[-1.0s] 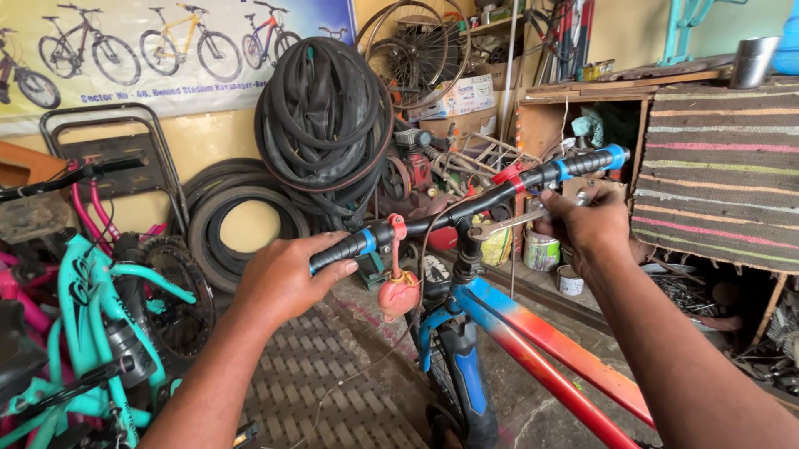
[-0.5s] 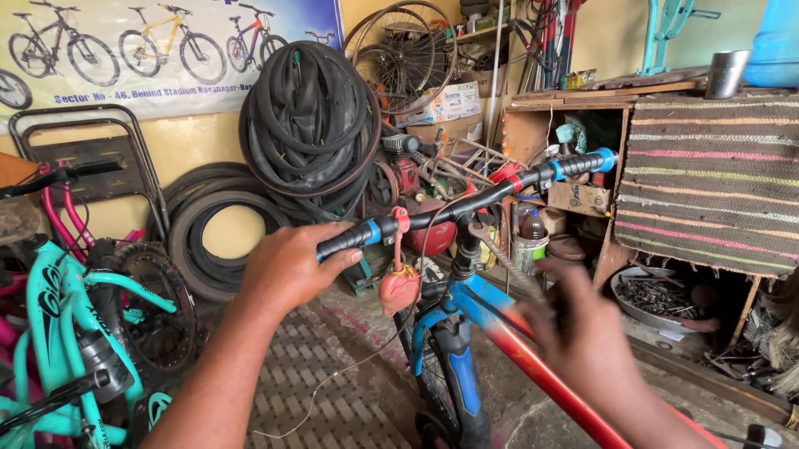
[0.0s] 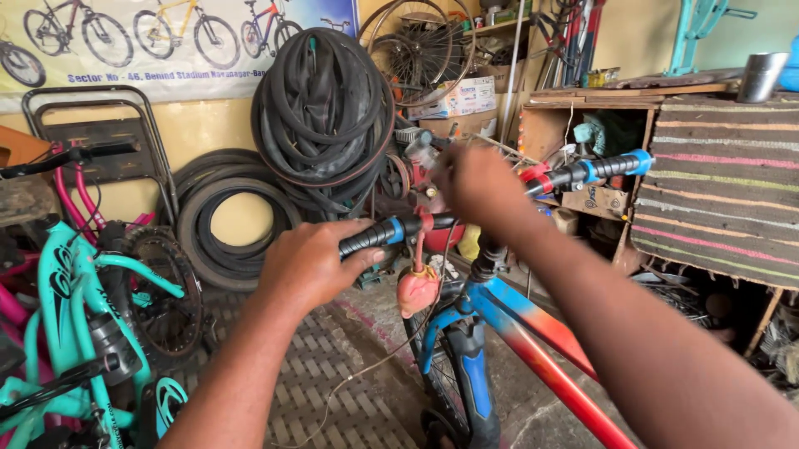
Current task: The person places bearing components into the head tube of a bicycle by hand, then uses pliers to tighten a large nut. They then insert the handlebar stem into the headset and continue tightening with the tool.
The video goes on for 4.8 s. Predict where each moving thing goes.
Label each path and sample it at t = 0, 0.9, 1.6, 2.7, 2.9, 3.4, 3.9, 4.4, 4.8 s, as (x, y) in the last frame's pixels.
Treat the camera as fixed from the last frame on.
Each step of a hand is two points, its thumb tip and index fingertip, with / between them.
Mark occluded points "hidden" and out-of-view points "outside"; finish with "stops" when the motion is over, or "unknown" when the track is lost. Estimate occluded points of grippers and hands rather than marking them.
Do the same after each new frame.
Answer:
silver combination wrench: (439, 172) (553, 209) hidden (502, 210) (500, 210) (557, 217) (620, 216) (611, 204) (603, 207)
red and blue bicycle with black handlebar: (489, 297) (494, 293) (475, 305) (483, 288) (484, 287) (504, 286) (562, 295) (555, 293) (549, 290)
left hand: (380, 258)/(367, 226) (383, 252)/(371, 221) (385, 248)/(376, 220) (376, 248)/(354, 231) (377, 246)/(357, 229) (404, 232)/(384, 217) (476, 224)/(454, 221) (464, 239)/(438, 232) (447, 237)/(435, 237)
right hand: (438, 171)/(448, 171) (575, 192)/(591, 187) (441, 244)/(443, 237) (502, 216)/(503, 219) (500, 215)/(501, 215) (578, 232)/(592, 226) (659, 236)/(655, 217) (641, 216)/(605, 195) (635, 216)/(596, 190)

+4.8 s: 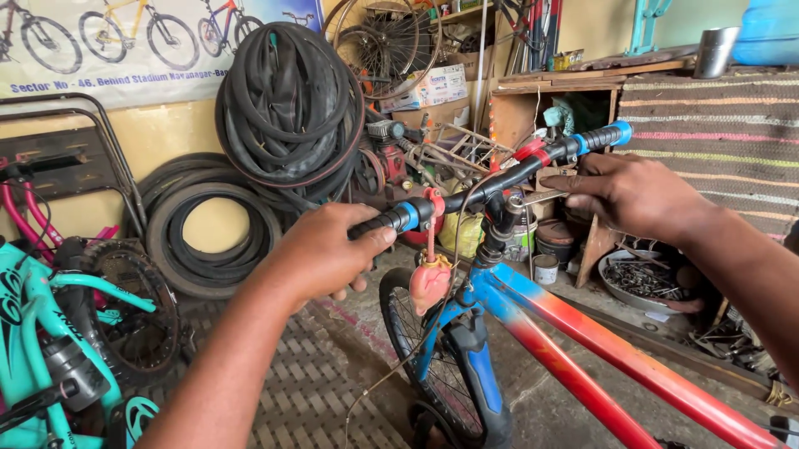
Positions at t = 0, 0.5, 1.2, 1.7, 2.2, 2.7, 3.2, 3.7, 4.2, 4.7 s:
silver combination wrench: (552, 196) (542, 204) (546, 189) (527, 212) (553, 208) (566, 201) (553, 225) (573, 198) (548, 199) (573, 180)
red and blue bicycle with black handlebar: (493, 282) (506, 280) (507, 286) (495, 302) (495, 301) (502, 299) (504, 314) (499, 299) (487, 296) (486, 290)
left hand: (391, 235)/(383, 235) (426, 224)/(397, 220) (416, 246)/(395, 239) (389, 279)/(409, 270) (399, 264)/(402, 239) (415, 276)/(425, 239) (381, 263)/(403, 232) (430, 264)/(444, 252) (413, 263)/(426, 239) (417, 265)/(429, 247)
right hand: (581, 203)/(545, 179) (566, 228)/(576, 226) (553, 202)/(520, 187) (541, 207)/(504, 211) (537, 227)/(511, 198) (548, 208)/(531, 188) (556, 231)/(523, 210) (536, 202)/(523, 187) (544, 211)/(510, 194) (549, 207)/(519, 190)

